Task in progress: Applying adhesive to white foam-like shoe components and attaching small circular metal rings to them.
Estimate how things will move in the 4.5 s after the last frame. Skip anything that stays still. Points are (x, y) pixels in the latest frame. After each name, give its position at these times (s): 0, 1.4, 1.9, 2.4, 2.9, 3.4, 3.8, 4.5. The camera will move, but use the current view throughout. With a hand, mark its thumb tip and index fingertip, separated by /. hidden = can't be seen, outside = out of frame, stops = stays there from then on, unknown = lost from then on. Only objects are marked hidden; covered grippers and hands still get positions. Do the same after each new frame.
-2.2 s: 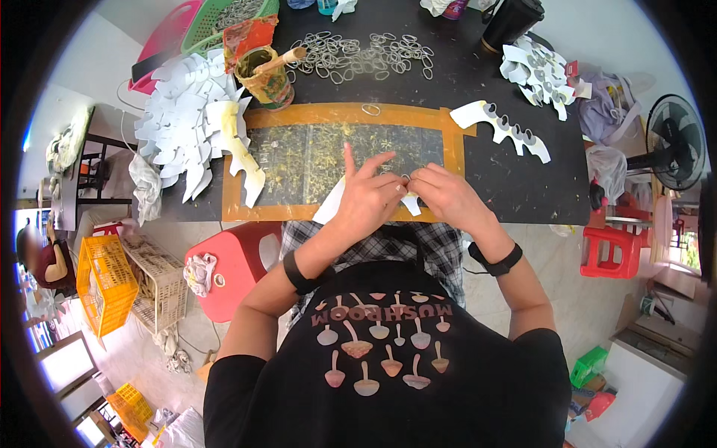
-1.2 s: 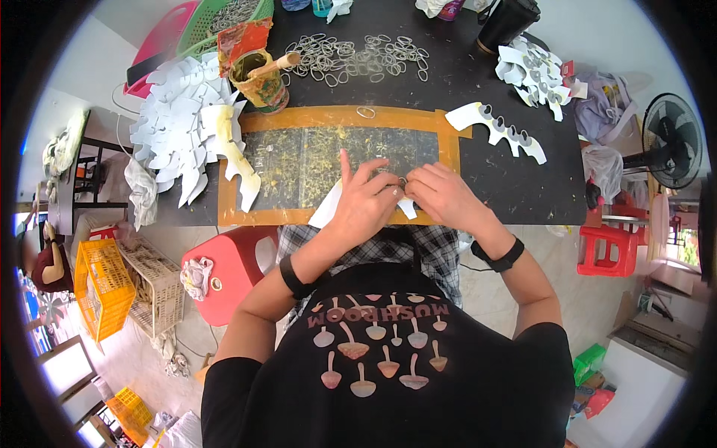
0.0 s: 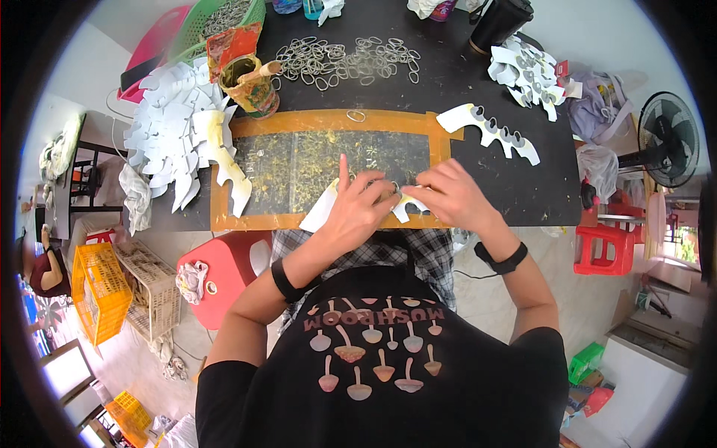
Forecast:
white notched foam shoe piece: (367, 199) (381, 201) (368, 208) (381, 204) (376, 202) (376, 202) (380, 209) (379, 262)
left hand: (382, 206)/(396, 197) (381, 195)/(398, 176) (390, 209)/(401, 186) (383, 196)/(399, 171) (379, 209)/(383, 198) (383, 230)/(392, 208) (374, 225)/(382, 205) (369, 256)/(372, 254)
right hand: (428, 198)/(414, 187) (412, 207)/(413, 184) (407, 212)/(406, 190) (404, 215)/(399, 199) (404, 218)/(402, 201) (421, 183)/(424, 167) (404, 205)/(412, 197) (398, 250)/(397, 248)

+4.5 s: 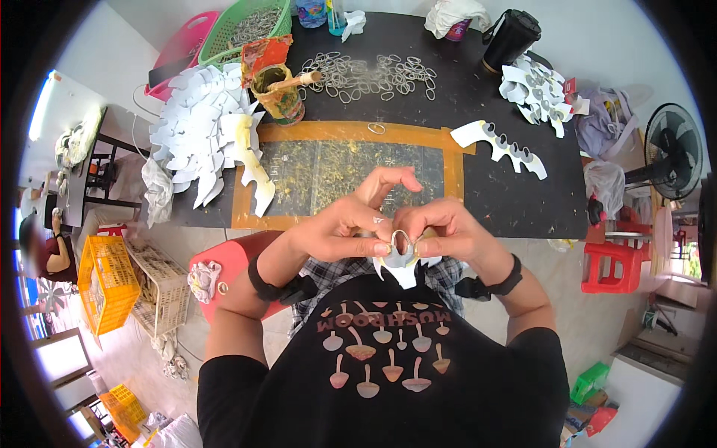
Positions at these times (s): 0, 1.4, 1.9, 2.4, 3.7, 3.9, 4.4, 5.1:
white notched foam shoe piece: (397, 260) (355, 211) (340, 193) (324, 185) (323, 184) (323, 184) (326, 186) (352, 189)
small oval metal ring: (430, 94) (430, 94) (430, 94) (431, 93) (367, 189) (361, 196) (357, 199) (392, 193)
left hand: (388, 252)/(390, 252) (354, 224)/(358, 207) (344, 213)/(340, 192) (348, 209)/(346, 201) (351, 208)/(339, 189) (352, 208)/(339, 189) (353, 212)/(338, 190) (368, 249)/(365, 208)
right hand: (415, 249)/(413, 248) (362, 178)/(361, 200) (346, 175)/(347, 172) (424, 101)/(430, 95) (379, 192)/(376, 179) (370, 203)/(367, 190) (370, 203)/(368, 196) (400, 202)/(402, 196)

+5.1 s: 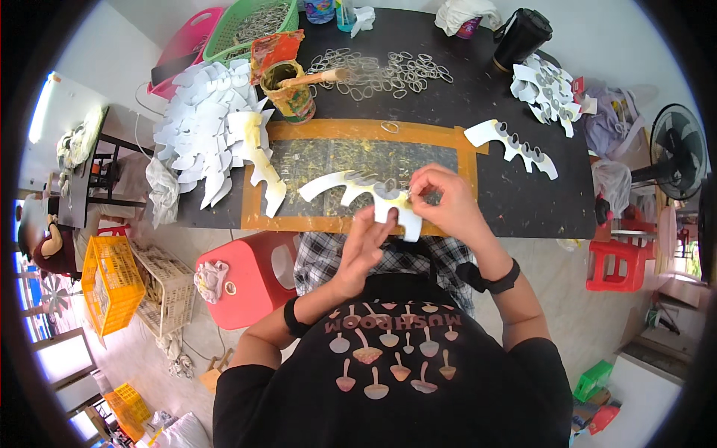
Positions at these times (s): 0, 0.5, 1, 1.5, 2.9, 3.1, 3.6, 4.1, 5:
white notched foam shoe piece: (365, 189) (378, 190) (379, 193) stops
small oval metal ring: (408, 194) (424, 194) stops
left hand: (382, 250)/(378, 209) (420, 205)/(427, 175) (417, 209)/(418, 208) (417, 209)/(420, 206) (418, 212)/(426, 204) (416, 215)/(426, 205) (414, 215)/(426, 207) (414, 215)/(428, 206) (413, 206)/(413, 197)
right hand: (413, 202)/(415, 196) (431, 204)/(435, 199) (440, 204)/(438, 194) (436, 213)/(435, 210) (448, 210)/(441, 200) (449, 210)/(440, 198) (447, 214)/(442, 203) (448, 225)/(440, 211) (435, 213)/(436, 198)

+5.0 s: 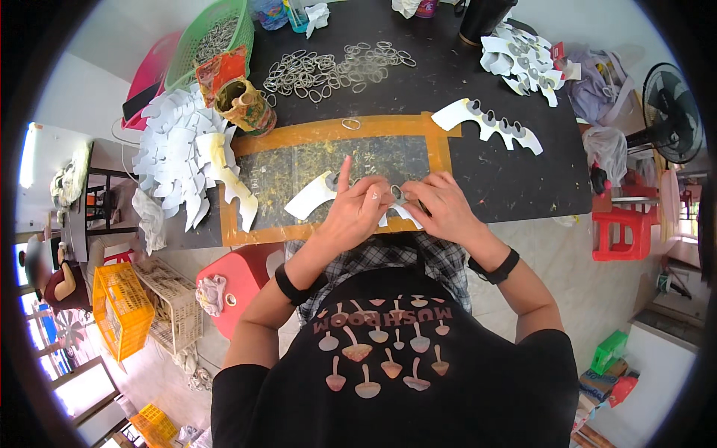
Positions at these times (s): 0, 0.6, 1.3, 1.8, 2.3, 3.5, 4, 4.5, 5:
white notched foam shoe piece: (354, 195) (354, 195) (353, 204) (371, 239) (357, 197) (343, 205) (340, 196) stops
small oval metal ring: (395, 193) (396, 192) (389, 202) (370, 216) (389, 186) (374, 198) (374, 186) (380, 197) (379, 191)
left hand: (386, 202)/(384, 194) (383, 226)/(395, 204) (385, 214)/(378, 209) (363, 233)/(364, 236) (340, 247)/(345, 241) (350, 208)/(356, 201) (357, 193)/(367, 208) (346, 207)/(358, 209) (361, 209)/(361, 212)
right hand: (410, 207)/(409, 191) (415, 214)/(412, 204) (403, 207)/(407, 202) (388, 234)/(375, 228) (379, 210)/(373, 209) (373, 193)/(380, 206) (367, 195)/(375, 193) (374, 212)/(380, 227) (409, 181)/(377, 212)

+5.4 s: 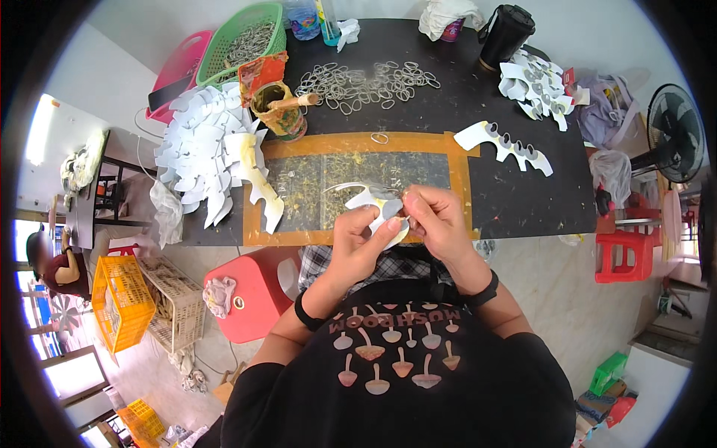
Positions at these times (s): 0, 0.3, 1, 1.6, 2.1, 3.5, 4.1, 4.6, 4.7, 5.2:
white notched foam shoe piece: (374, 205) (374, 212) (378, 210) (373, 201) (388, 204) (366, 196) (363, 211) (369, 207) (368, 224) (504, 108)
small oval metal ring: (403, 205) (401, 207) (410, 215) (402, 216) (425, 220) hidden hidden hidden hidden hidden
left hand: (397, 222)/(401, 218) (393, 227)/(397, 225) (388, 236)/(395, 215) (386, 217)/(388, 201) (379, 202)/(388, 181) (375, 203)/(381, 208) (376, 215)/(383, 215) (388, 219)/(390, 206) (384, 241)/(388, 210) (357, 224)/(363, 227)
right hand: (407, 196)/(406, 219) (408, 193)/(404, 219) (409, 210)/(417, 222) (400, 217)/(410, 222) (424, 210)/(431, 225) (403, 208)/(398, 204) (399, 233)/(399, 237) (398, 206)/(398, 191) (404, 207)/(401, 191) (519, 95)/(526, 84)

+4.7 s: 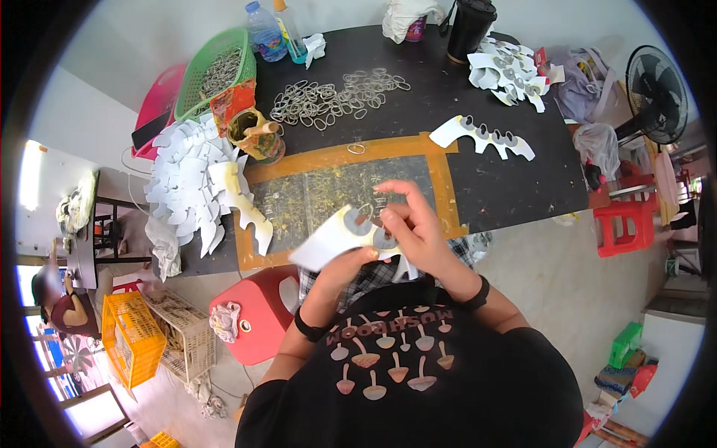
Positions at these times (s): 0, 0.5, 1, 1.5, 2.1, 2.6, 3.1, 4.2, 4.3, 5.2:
white notched foam shoe piece: (356, 234) (477, 99) (470, 70) stops
white notched foam shoe piece: (484, 137) (484, 137) (484, 137) (484, 137) (484, 137) (480, 136) (481, 145) (403, 211) stops
left hand: (371, 250)/(373, 219) (344, 236)/(350, 238) (380, 231)/(377, 224) (395, 238)/(404, 204) (434, 211)/(428, 198) (427, 138)/(409, 128) (444, 143)/(434, 141) (356, 240)/(350, 233) (356, 239)/(350, 234) (364, 207)/(364, 201)
right hand: (385, 214)/(380, 199) (488, 84)/(493, 72) (375, 250)/(362, 230) (382, 233)/(381, 238) (524, 166)/(495, 175) (541, 209)/(546, 202) (531, 216)/(545, 203) (518, 154)/(534, 137) (496, 148)/(514, 120) (387, 230)/(384, 193)

